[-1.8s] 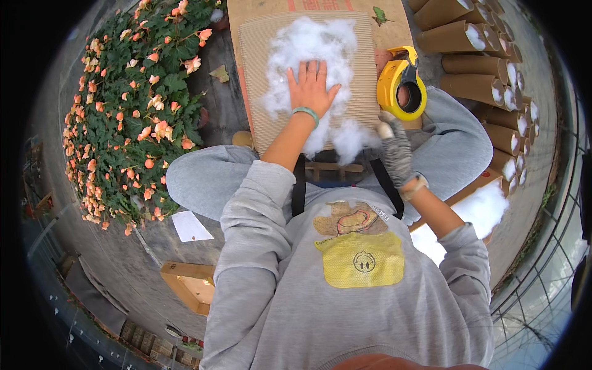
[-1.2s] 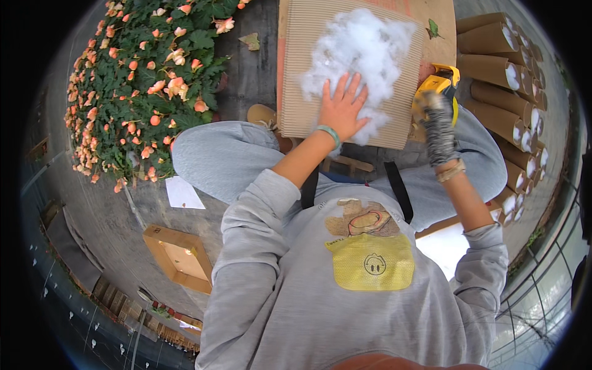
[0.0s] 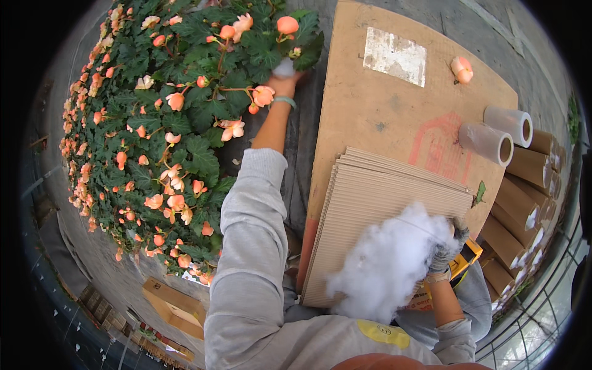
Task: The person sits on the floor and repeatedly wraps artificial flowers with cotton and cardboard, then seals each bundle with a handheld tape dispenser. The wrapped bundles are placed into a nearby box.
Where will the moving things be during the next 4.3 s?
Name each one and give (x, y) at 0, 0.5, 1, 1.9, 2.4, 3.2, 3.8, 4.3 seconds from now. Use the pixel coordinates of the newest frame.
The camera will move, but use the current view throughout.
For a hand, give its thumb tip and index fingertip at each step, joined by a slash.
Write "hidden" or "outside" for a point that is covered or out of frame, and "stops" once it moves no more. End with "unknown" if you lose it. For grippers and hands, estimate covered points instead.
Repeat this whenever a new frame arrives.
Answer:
yellow tape dispenser: (458, 264) (458, 264) (458, 264) (458, 264) (458, 264) (466, 304) (409, 324) (458, 263)
potted peach flower with broad leaves: (282, 54) (218, 107) (424, 325) (390, 285) (398, 288) (397, 275) (412, 255) (383, 289)
corrugated cardboard wrapping sheet: (384, 236) (384, 236) (384, 236) (369, 217) (384, 236) (388, 239) (388, 226) (350, 276)
left hand: (305, 68)/(282, 62) (260, 170)/(220, 126) (386, 315)/(401, 293) (401, 288)/(431, 280) (411, 288)/(434, 275) (403, 281)/(431, 253) (412, 276)/(430, 233) (395, 294)/(400, 262)
right hand: (443, 233)/(454, 223) (480, 263)/(492, 244) (430, 354)/(446, 309) (407, 275)/(413, 264) (423, 275)/(422, 275) (462, 327)/(459, 307) (399, 337)/(408, 318) (393, 299)/(410, 287)

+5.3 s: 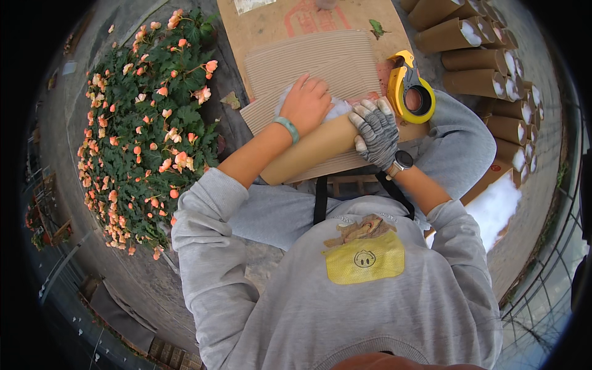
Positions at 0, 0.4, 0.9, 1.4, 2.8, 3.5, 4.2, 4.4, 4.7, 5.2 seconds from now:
yellow tape dispenser: (410, 90) (410, 90) (410, 90) (410, 90) (412, 87) (417, 72) (381, 155) (387, 86) (407, 169) (406, 99)
corrugated cardboard wrapping sheet: (313, 141) (311, 142) (306, 134) (305, 125) (324, 124) (310, 110) (316, 102) (340, 167) (308, 102) (309, 100)
white cotton wad: (326, 106) (326, 106) (323, 94) hidden hidden hidden hidden hidden hidden hidden
left hand: (336, 105)/(326, 97) (322, 117)/(320, 114) (327, 120)/(325, 107) (295, 105)/(295, 111) (344, 134)/(325, 103) (333, 115)/(321, 82) (335, 119)/(324, 77) (358, 168)/(368, 130) (327, 108)/(313, 74) (322, 97)/(316, 58)
right hand: (359, 136)/(353, 114) (353, 129)/(356, 105) (345, 110)/(347, 88) (328, 82)/(335, 78) (390, 102)/(404, 88) (446, 69)/(420, 71) (395, 148)/(370, 149) (413, 43)/(370, 58) (423, 184)/(405, 169) (390, 124)/(403, 102)

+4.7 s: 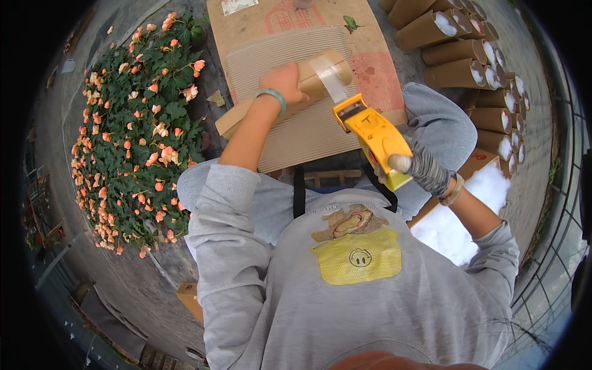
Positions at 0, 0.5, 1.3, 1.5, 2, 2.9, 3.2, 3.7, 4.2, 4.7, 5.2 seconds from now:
yellow tape dispenser: (375, 141) (379, 84) (390, 77) stops
corrugated cardboard wrapping sheet: (285, 94) (285, 92) (545, 169) (553, 167) (518, 132) hidden hidden hidden hidden hidden hidden
white cotton wad: hidden hidden hidden hidden hidden hidden hidden (503, 199) (490, 173) (519, 191) (502, 172)
left hand: (302, 99)/(290, 68) (297, 88)/(293, 54) (478, 150)/(484, 128) (452, 146)/(460, 131) (447, 145)/(451, 131) (452, 141)/(457, 127) (452, 133)/(464, 117) (427, 208)/(440, 203) (459, 202)/(470, 196) (458, 204)/(472, 197) (511, 151)/(517, 147)
right hand: (392, 155)/(376, 147) (364, 111)/(377, 90) (535, 204)/(540, 199) (545, 185)/(543, 183) (506, 140)/(512, 144) (468, 181)/(486, 182) (486, 187)/(487, 185) (509, 212)/(514, 214) (496, 187)/(492, 185) (537, 228)/(537, 223) (496, 203)/(506, 191)

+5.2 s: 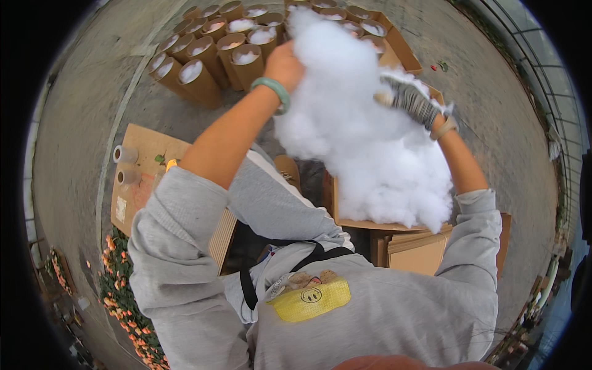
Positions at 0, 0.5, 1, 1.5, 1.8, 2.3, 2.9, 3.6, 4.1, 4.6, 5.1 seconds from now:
white cotton wad: (328, 83) (157, 212) (195, 234) (204, 222) (191, 232) (191, 232) (191, 237) (197, 238) (196, 232) (194, 242) (195, 242)
loose white cotton tuft: hidden hidden hidden (138, 277) (113, 314) (240, 181) hidden hidden hidden hidden hidden
left hand: (305, 61)/(309, 47) (141, 226)/(139, 221) (181, 231)/(177, 230) (123, 296)/(126, 298) (103, 315)/(104, 313) (213, 208)/(204, 193) (239, 255)/(221, 241) (196, 229)/(170, 226) (204, 243)/(184, 232) (170, 223)/(160, 219) (173, 228)/(156, 226)
right hand: (377, 104)/(381, 75) (463, 68)/(461, 63) (189, 236)/(179, 208) (199, 208)/(201, 192) (178, 216)/(190, 197) (328, 161)/(312, 137) (193, 226)/(183, 212) (172, 212)/(159, 205) (155, 205)/(147, 193) (207, 221)/(188, 219) (181, 222)/(172, 223)

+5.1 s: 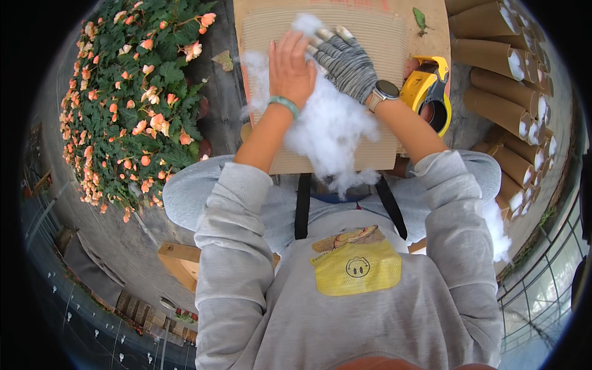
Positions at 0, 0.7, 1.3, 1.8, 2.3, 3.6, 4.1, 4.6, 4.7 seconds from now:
potted peach flower with several blooms: hidden hidden (185, 152) (194, 117) (187, 104) (344, 158) (365, 142) (367, 137) (366, 128)
corrugated cardboard wrapping sheet: (324, 91) (324, 91) (324, 91) (324, 91) (324, 91) (324, 91) (323, 80) (324, 75) (325, 73)
white cotton wad: (319, 111) (324, 104) (300, 87) stops
left hand: (316, 59)/(309, 31) (312, 113)/(317, 99) (270, 110)/(256, 98) (210, 101)/(218, 105) (218, 86)/(221, 84) (386, 163)/(410, 141) (373, 130)/(393, 97) (368, 129)/(398, 95) (365, 121)/(397, 93)
right hand: (321, 61)/(310, 46) (347, 171)/(347, 151) (415, 111)/(410, 103) (413, 110)/(413, 103) (402, 102)/(405, 92) (377, 129)/(378, 90) (377, 153)/(393, 139) (412, 113)/(415, 101) (406, 108)/(417, 91)

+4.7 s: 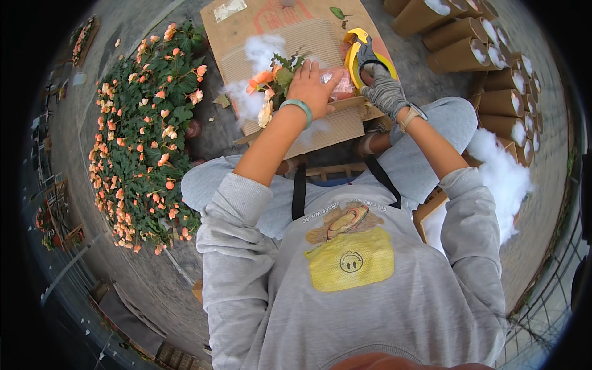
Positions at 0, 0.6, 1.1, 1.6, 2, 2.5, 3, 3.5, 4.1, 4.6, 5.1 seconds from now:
yellow tape dispenser: (368, 61) (349, 85) (359, 132) (372, 63) stops
potted peach flower with several blooms: (296, 86) (281, 90) (289, 72) (289, 94) (299, 124) (264, 78) (272, 88) (281, 100) hidden hidden hidden
corrugated cardboard wrapping sheet: (289, 81) (286, 83) (290, 76) (285, 95) (290, 114) (296, 112) (298, 113) (294, 128) (291, 120) (287, 113) (293, 126)
white cotton wad: (257, 72) (257, 72) (257, 72) (265, 69) (279, 91) (285, 84) (281, 78) (279, 94) (294, 85) hidden hidden
left hand: (328, 104)/(340, 71) (330, 105)/(309, 60) (327, 95)/(324, 65) (334, 112)/(322, 81) (316, 121)/(300, 122) (254, 77)/(256, 81) (294, 89)/(291, 85) (289, 107)/(283, 110) (280, 97)/(285, 84) (297, 77)/(291, 84) (305, 104)/(298, 98)
right hand: (361, 84)/(366, 67) (363, 80)/(356, 82) (358, 142)/(363, 131) (341, 110)/(329, 79) (346, 139)/(328, 108) (324, 89)/(316, 80) (327, 95)/(323, 80) (333, 134)/(330, 114) (315, 109)/(315, 85) (303, 81)/(313, 70) (312, 90)/(317, 82)

